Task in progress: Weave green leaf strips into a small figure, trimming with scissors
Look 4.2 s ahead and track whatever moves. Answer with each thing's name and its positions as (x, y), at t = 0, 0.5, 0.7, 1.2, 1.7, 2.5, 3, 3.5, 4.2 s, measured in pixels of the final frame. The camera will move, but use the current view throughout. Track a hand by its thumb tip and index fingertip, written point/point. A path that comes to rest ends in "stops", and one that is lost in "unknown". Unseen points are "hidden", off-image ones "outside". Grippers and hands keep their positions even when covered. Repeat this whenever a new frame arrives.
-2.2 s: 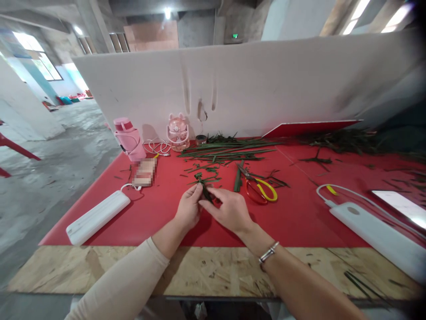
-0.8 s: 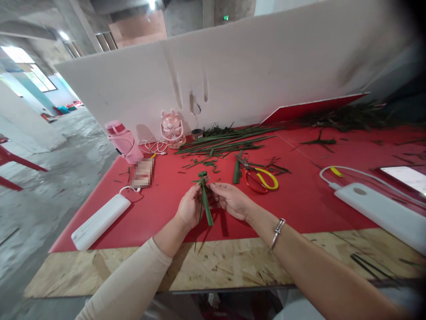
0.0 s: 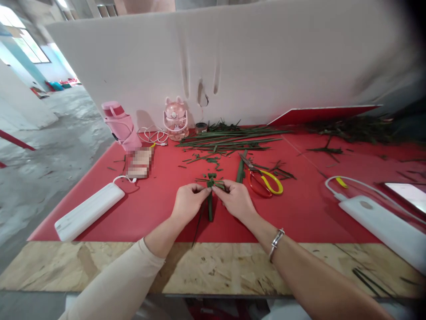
left hand: (211, 189)/(210, 195) (207, 195)/(207, 192) (209, 193)/(208, 188) (203, 195)/(207, 190) (205, 200)/(208, 184) (212, 201)/(216, 198) (206, 184)/(206, 182) (210, 187)/(210, 184) (211, 188)/(207, 187)
right hand: (214, 187)/(214, 191) (212, 193)/(211, 197) (213, 193)/(211, 196) (211, 196)/(212, 198) (214, 199)/(210, 201) (219, 200)/(210, 203) (220, 183)/(220, 184) (215, 183)/(212, 187) (212, 188)/(209, 188)

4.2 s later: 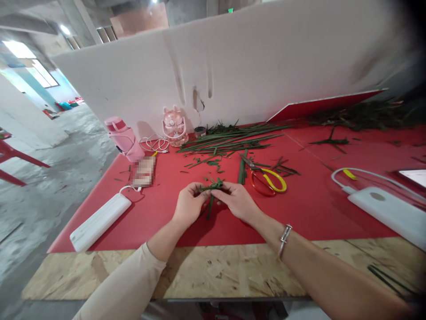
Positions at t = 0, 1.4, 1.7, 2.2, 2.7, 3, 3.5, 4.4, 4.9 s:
left hand: (211, 191)/(208, 191) (212, 192)/(216, 195) (210, 192)/(210, 193) (209, 189)/(212, 191) (212, 192)/(215, 190) (212, 192)/(212, 189) (212, 193)/(215, 190) (212, 191)/(214, 193) (207, 188)/(207, 191)
right hand: (212, 192)/(209, 192) (215, 193)/(217, 204) (212, 193)/(217, 207) (211, 192)/(215, 209) (213, 189)/(215, 189) (212, 188)/(217, 197) (214, 188)/(219, 194) (217, 187)/(219, 183) (215, 195)/(213, 194)

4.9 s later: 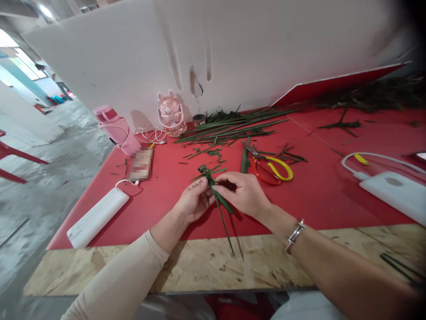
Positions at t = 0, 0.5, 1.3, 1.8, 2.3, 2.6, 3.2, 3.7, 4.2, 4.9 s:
right hand: (217, 187)/(215, 185) (219, 179)/(216, 181) (223, 180)/(213, 175) (222, 180)/(212, 175) (220, 176)/(215, 179) (222, 180)/(209, 176) (224, 181)/(213, 179) (218, 183)/(215, 181) (226, 181)/(212, 171) (222, 181)/(214, 180)

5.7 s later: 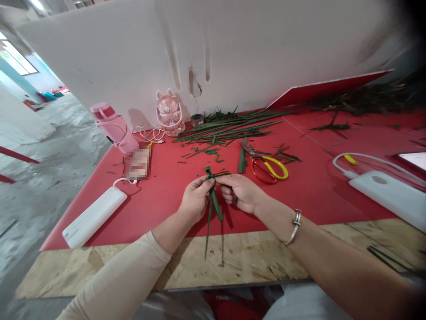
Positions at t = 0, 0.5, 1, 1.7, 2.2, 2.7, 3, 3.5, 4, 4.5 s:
left hand: (216, 179)/(214, 179) (216, 179)/(216, 180) (208, 175)/(209, 180) (212, 179)/(211, 178) (211, 179)/(212, 180) (211, 179)/(213, 180) (211, 179)/(213, 181) (213, 180)/(211, 174) (215, 180)/(214, 176) (211, 178)/(208, 177)
right hand: (216, 179)/(223, 185) (215, 174)/(220, 176) (227, 180)/(214, 177) (219, 176)/(215, 174) (221, 178)/(213, 177) (222, 177)/(213, 177) (221, 178)/(212, 178) (216, 177)/(215, 179) (214, 179)/(221, 179) (215, 180)/(208, 179)

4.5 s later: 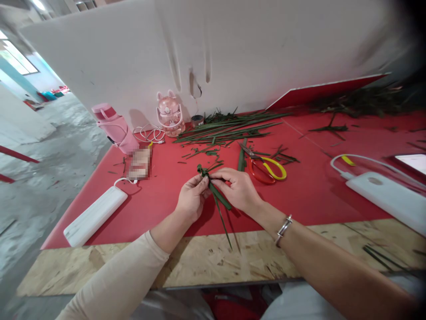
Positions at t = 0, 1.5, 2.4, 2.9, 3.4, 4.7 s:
woven green leaf figure: (209, 182) (214, 175) (215, 182) (215, 185) (218, 187) (215, 184)
left hand: (210, 179)/(207, 177) (214, 183)/(215, 180) (215, 182)/(209, 178) (214, 185)/(214, 178) (220, 186)/(219, 184) (216, 186)/(217, 182)
right hand: (214, 180)/(208, 179) (218, 180)/(216, 181) (219, 178)/(216, 181) (218, 181)/(221, 183) (219, 186)/(226, 188) (219, 182)/(217, 184)

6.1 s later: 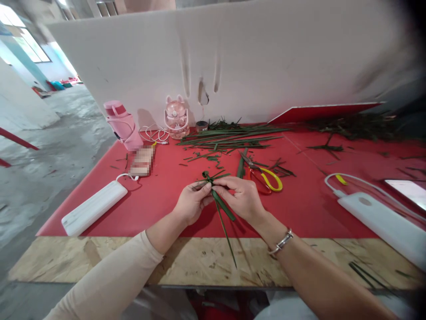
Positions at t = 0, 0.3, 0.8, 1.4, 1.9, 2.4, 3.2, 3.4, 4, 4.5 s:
left hand: (213, 185)/(213, 184) (215, 186)/(215, 184) (214, 187)/(214, 184) (211, 182)/(211, 183) (214, 186)/(214, 183) (210, 181)/(207, 179) (209, 184)/(208, 192) (211, 184)/(212, 185) (212, 184)/(212, 188) (216, 185)/(216, 185)
right hand: (216, 186)/(211, 186) (218, 186)/(214, 187) (218, 188)/(213, 191) (218, 182)/(219, 188) (213, 183)/(216, 185) (210, 194)/(211, 193) (214, 187)/(215, 193) (213, 186)/(212, 192) (216, 184)/(219, 189) (217, 188)/(219, 192)

